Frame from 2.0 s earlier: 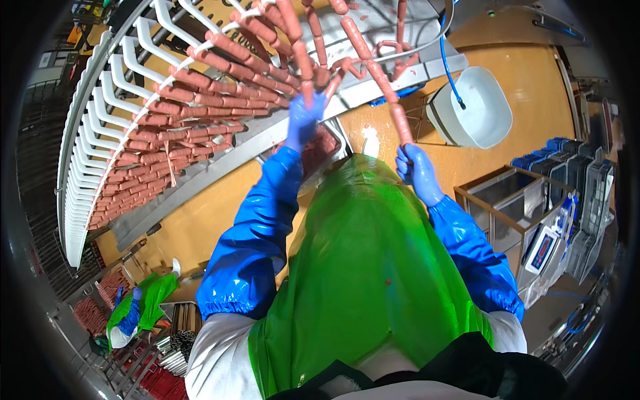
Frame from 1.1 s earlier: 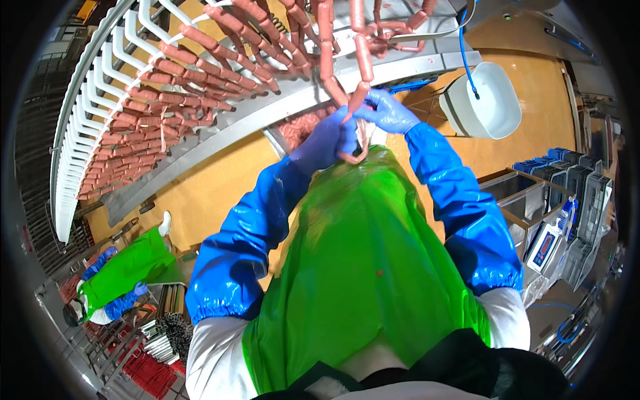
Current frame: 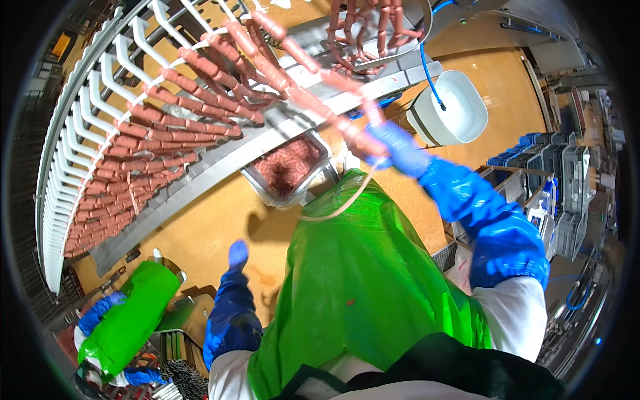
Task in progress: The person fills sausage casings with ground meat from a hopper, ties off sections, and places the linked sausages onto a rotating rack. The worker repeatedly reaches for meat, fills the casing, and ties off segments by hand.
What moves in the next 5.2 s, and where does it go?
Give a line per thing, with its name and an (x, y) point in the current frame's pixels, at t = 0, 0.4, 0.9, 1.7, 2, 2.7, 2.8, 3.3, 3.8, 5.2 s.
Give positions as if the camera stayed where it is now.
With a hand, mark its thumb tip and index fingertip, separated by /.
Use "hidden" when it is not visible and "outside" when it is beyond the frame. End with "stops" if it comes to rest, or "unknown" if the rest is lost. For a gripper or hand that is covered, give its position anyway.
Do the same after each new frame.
string of linked pink sausages: (205, 115) (209, 118) (212, 105) (178, 135) stops
string of linked pink sausages: (365, 30) (365, 30) (365, 30) (371, 33) (373, 28) (377, 14) (380, 4) (374, 13) (363, 15) (347, 20)
left hand: (244, 245)/(246, 246) (350, 169)/(351, 169) (356, 139)/(355, 139) (308, 222)/(297, 219) (323, 198)/(314, 194) (333, 92)/(329, 94) (331, 86)/(332, 87) (309, 48)/(315, 52) (314, 50)/(306, 46) (275, 90)/(283, 88)
right hand: (366, 130)/(362, 155) (356, 136)/(355, 144) (366, 123)/(360, 133) (365, 80)/(366, 71) (365, 86)/(365, 82) (354, 76)/(358, 67) (346, 86)/(344, 70) (370, 77)/(368, 70) (398, 36)/(392, 46) (292, 96)/(294, 111)

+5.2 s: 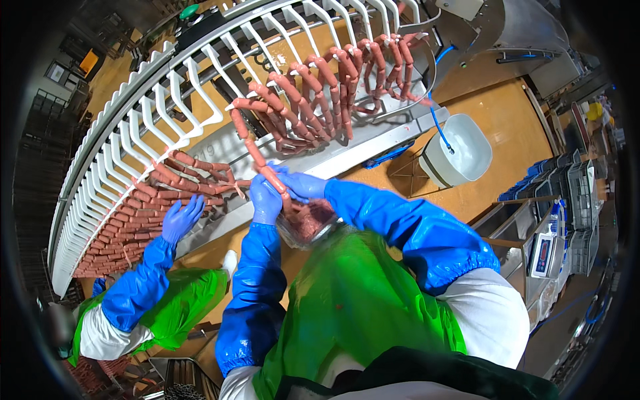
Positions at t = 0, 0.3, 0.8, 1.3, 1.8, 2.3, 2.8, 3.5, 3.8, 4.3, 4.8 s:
string of linked pink sausages: (320, 100) (322, 99) (312, 100) (317, 98) (302, 101) (317, 104) (308, 104) (314, 99) (303, 102) (297, 102) (294, 102)
left hand: (265, 173)/(273, 169) (265, 170)/(269, 181) (277, 195)/(281, 193) (264, 162)/(270, 167) (260, 173)/(262, 169) (260, 181)/(262, 186) (193, 159)/(200, 163) (284, 143)/(277, 137) (296, 87)/(303, 82) (290, 87)/(295, 85) (269, 76)/(280, 73)
right hand: (279, 180)/(282, 194) (246, 167)/(258, 177) (274, 155)/(280, 159) (268, 156)/(271, 161) (265, 149)/(264, 151) (255, 170)/(264, 172) (324, 98)/(323, 92) (320, 102)/(314, 105) (312, 94)/(310, 102) (295, 96)/(297, 105) (306, 91)/(291, 104)

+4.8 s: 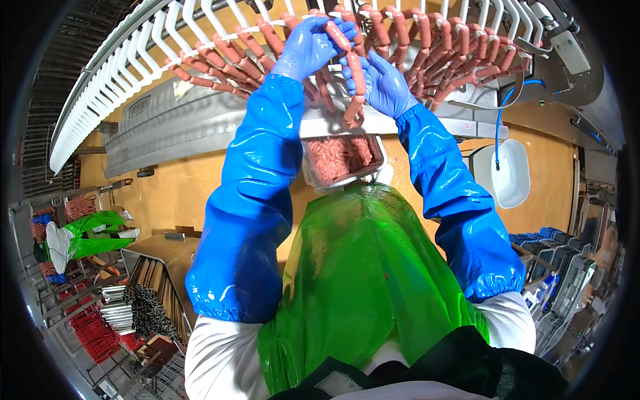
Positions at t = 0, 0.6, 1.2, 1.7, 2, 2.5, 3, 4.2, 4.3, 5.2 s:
string of linked pink sausages: (350, 60) (329, 58) (327, 53) (316, 61) (317, 61) (295, 60) (290, 57) (289, 57) (316, 56) (402, 39)
left hand: (326, 17)/(344, 18) (311, 31)/(326, 24) (292, 28)/(284, 34) (305, 56)/(297, 60) (271, 36)/(277, 36) (263, 35)/(259, 42) (240, 42)/(258, 40) (200, 32)/(207, 34) (199, 30)/(197, 33) (458, 51)/(445, 35)
right hand: (370, 52)/(345, 60) (329, 51)/(317, 62) (305, 55)/(308, 57) (305, 79)/(308, 97) (308, 76)/(311, 93) (273, 40)/(262, 55) (255, 43)/(256, 55) (311, 103)/(310, 99) (335, 108)/(335, 106) (518, 38)/(520, 36)

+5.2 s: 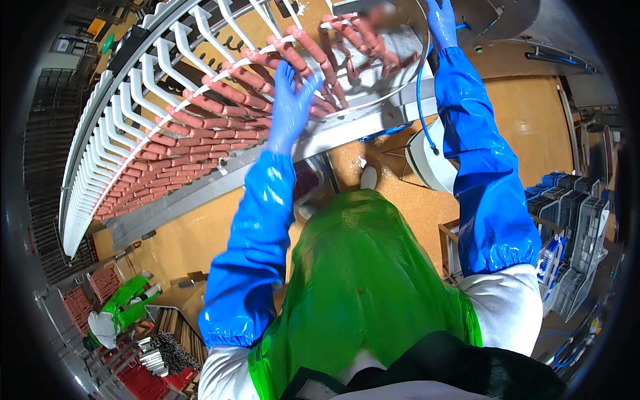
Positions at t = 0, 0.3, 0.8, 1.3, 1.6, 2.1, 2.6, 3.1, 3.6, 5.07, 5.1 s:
string of linked pink sausages: (220, 130) (234, 116) (224, 124) (235, 119) (245, 107) (232, 120) (222, 123) (228, 119) (222, 124) (226, 119) (226, 120)
left hand: (318, 81)/(303, 63) (325, 74)/(327, 76) (298, 132)/(287, 126) (392, 42)/(388, 38) (373, 51)/(381, 55) (359, 56)/(359, 64) (351, 12)/(362, 16) (374, 51)/(368, 34) (323, 149)/(320, 154) (381, 68)/(367, 67) (379, 65)/(366, 67)
right hand: outside (419, 1)/outside (403, 34)/(399, 43) (397, 50)/(394, 61) (408, 53)/(398, 61) (379, 50)/(369, 52) (372, 33)/(367, 21) (357, 52)/(353, 34) (362, 55)/(367, 56) (372, 54)/(374, 62) (374, 56)/(376, 62)

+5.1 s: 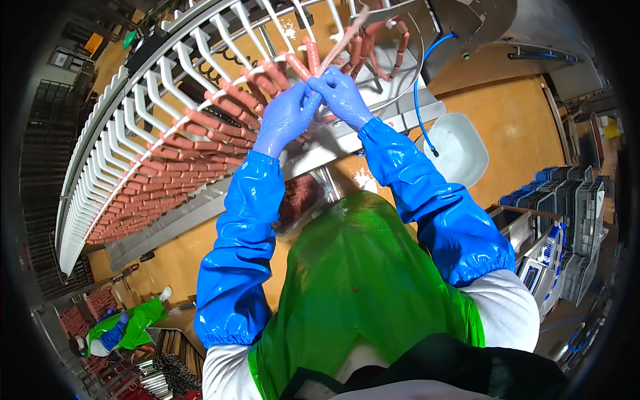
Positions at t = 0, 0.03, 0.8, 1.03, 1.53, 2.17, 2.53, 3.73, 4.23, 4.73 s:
string of linked pink sausages: (195, 152) (196, 152) (168, 174) stops
string of linked pink sausages: (380, 48) (380, 48) (380, 48) (380, 48) (362, 60) (348, 68) (351, 72) (351, 72) (333, 79) (364, 74)
left hand: (316, 97)/(307, 97) (316, 95)/(307, 97) (343, 160)/(337, 145) (339, 139)/(328, 125) (328, 71)/(320, 60) (320, 84)/(324, 90) (291, 92)/(285, 93) (324, 144)/(322, 137) (309, 128)/(301, 120) (311, 186)/(314, 198)
right hand: (309, 86)/(314, 92) (311, 86)/(315, 92) (471, 69)/(474, 69) (460, 66)/(458, 61) (423, 117)/(415, 115) (343, 113)/(337, 119) (327, 116)/(330, 95) (316, 117)/(329, 118) (290, 122)/(295, 127) (314, 99)/(320, 94)

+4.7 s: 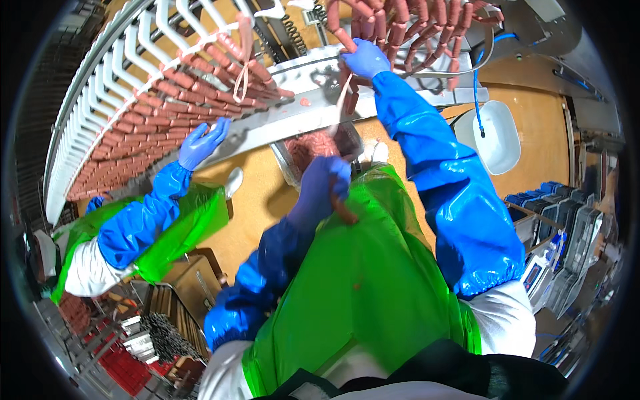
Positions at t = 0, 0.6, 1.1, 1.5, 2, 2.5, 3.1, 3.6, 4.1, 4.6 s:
string of linked pink sausages: (405, 35) (394, 35) (383, 31) (388, 30) (378, 18) (373, 19) (351, 18) (355, 28) (350, 18) (382, 5)
small thin-bladed knife: hidden hidden hidden hidden hidden hidden outside (365, 79) (305, 82) hidden
left hand: (330, 148)/(332, 163) (345, 86)/(345, 81) (335, 104)/(328, 102) (315, 98)/(314, 101) (246, 78)/(246, 82) (293, 39)/(271, 27) outside (326, 117)/(327, 122) (313, 74)/(302, 58) (285, 83)/(291, 68)
right hand: (337, 55)/(343, 52) (340, 74)/(333, 77) (332, 80)/(330, 76) (319, 94)/(320, 95) outside outside outside (382, 86)/(371, 80) (344, 90)/(329, 86) outside

